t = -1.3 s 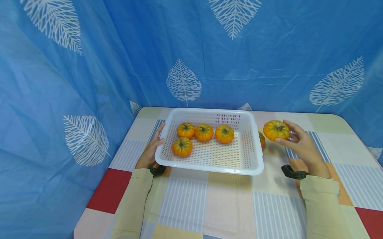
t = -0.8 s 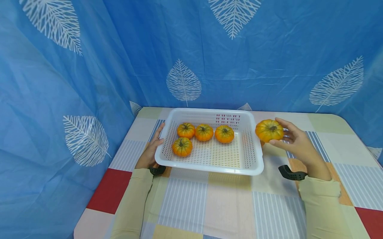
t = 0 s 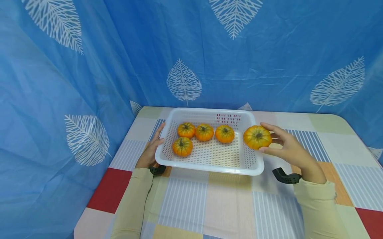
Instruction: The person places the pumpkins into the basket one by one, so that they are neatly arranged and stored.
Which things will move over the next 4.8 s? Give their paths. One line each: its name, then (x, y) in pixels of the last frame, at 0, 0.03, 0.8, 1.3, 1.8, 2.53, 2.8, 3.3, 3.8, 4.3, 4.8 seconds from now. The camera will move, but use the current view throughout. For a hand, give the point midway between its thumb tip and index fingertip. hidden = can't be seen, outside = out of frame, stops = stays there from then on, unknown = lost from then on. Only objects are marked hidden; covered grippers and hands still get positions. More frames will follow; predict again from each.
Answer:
small orange pumpkin: (257, 137) (257, 137) (251, 142) (243, 143) (230, 139) (218, 144) (214, 146) (208, 148) (204, 150) stops
right hand: (263, 137) (263, 137) (256, 142) (246, 142) (233, 138) (220, 142) (217, 144) (210, 146) (205, 147) stops

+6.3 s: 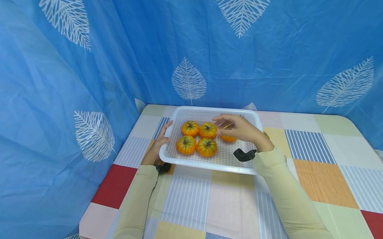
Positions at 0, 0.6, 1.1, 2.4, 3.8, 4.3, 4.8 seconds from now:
right hand: (217, 127) (229, 128) (247, 126) (277, 127) (267, 138) (267, 139) (272, 136)

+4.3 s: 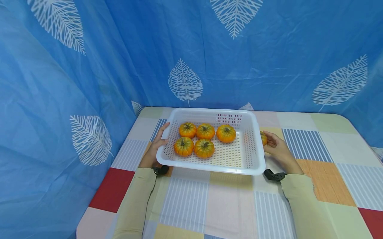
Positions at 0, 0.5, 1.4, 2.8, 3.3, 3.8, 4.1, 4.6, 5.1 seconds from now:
small orange pumpkin: (263, 139) (264, 136) (272, 130) (263, 129) (256, 137) (249, 139) (246, 139) (236, 138) (232, 141)
right hand: (264, 138) (269, 135) (279, 129) (271, 130) (264, 137) (254, 138) (250, 138) (239, 136) (235, 139)

